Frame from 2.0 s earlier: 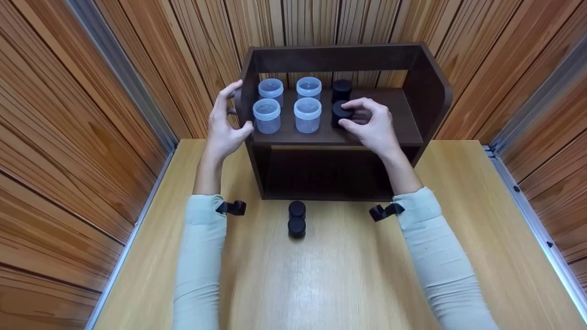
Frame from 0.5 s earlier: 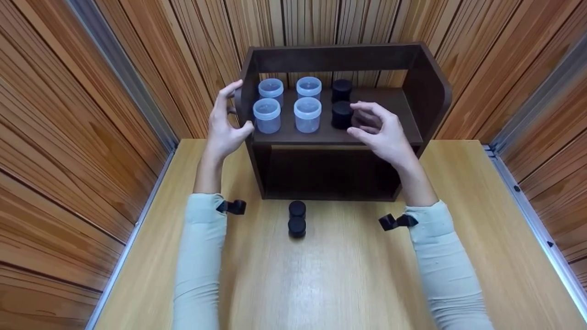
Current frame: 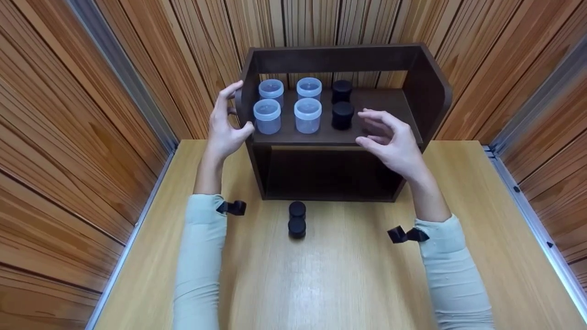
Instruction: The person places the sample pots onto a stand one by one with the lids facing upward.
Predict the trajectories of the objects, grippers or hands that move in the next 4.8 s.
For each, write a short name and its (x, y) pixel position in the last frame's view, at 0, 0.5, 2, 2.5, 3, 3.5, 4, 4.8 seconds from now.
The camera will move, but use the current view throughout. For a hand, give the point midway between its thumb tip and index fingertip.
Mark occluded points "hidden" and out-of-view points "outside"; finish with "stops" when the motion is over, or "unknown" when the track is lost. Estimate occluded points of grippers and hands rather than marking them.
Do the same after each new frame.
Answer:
right hand: (364, 128) (364, 141) (316, 198) (305, 216) (304, 228) (301, 232) stops

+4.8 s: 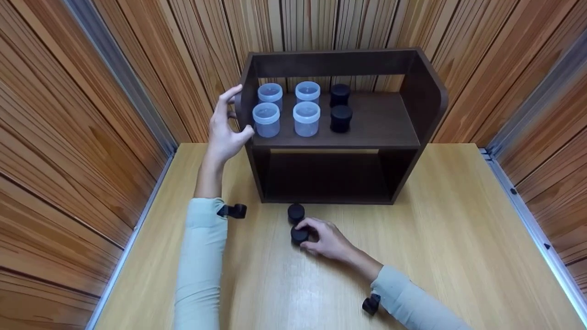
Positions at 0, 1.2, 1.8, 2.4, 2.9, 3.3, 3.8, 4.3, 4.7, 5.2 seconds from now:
small black sample pot: (300, 236) (304, 233) (319, 222) (348, 205) (360, 193) (368, 176) (377, 149) (382, 126) (379, 109) (374, 98)
right hand: (303, 238) (308, 236) (323, 226) (351, 207) (364, 196) (372, 179) (382, 153) (386, 126) (382, 107) (375, 95)

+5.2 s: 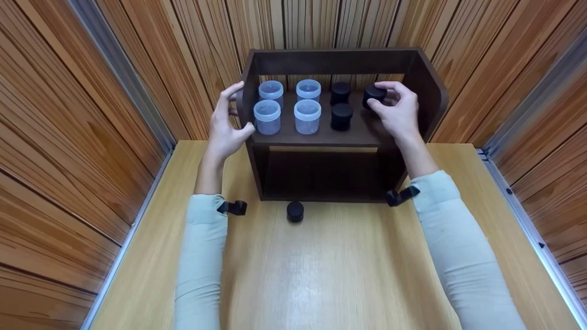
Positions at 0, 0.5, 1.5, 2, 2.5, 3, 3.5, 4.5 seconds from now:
right hand: (375, 94) (379, 88) (376, 92) (377, 93) (378, 93) (383, 93) (386, 98) (393, 119)

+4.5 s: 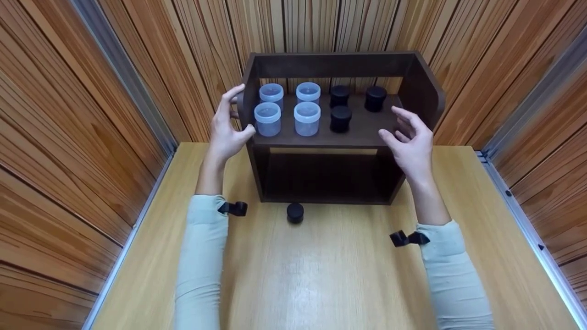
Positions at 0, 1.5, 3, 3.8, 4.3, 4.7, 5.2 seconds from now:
right hand: (391, 121) (375, 179) (325, 208) (304, 209) (300, 209) (298, 213) (296, 217)

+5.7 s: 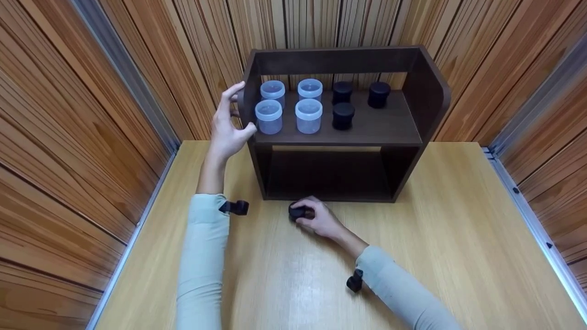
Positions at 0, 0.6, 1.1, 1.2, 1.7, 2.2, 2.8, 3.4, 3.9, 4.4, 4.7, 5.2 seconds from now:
small black sample pot: (296, 212) (297, 212) (304, 207) (306, 206) (320, 199) (342, 192) (362, 178) (380, 153) (387, 113) (386, 101) (385, 106) (381, 113)
right hand: (298, 216) (299, 215) (305, 210) (307, 209) (321, 200) (343, 195) (362, 182) (381, 156) (388, 116) (386, 101) (384, 106) (383, 113)

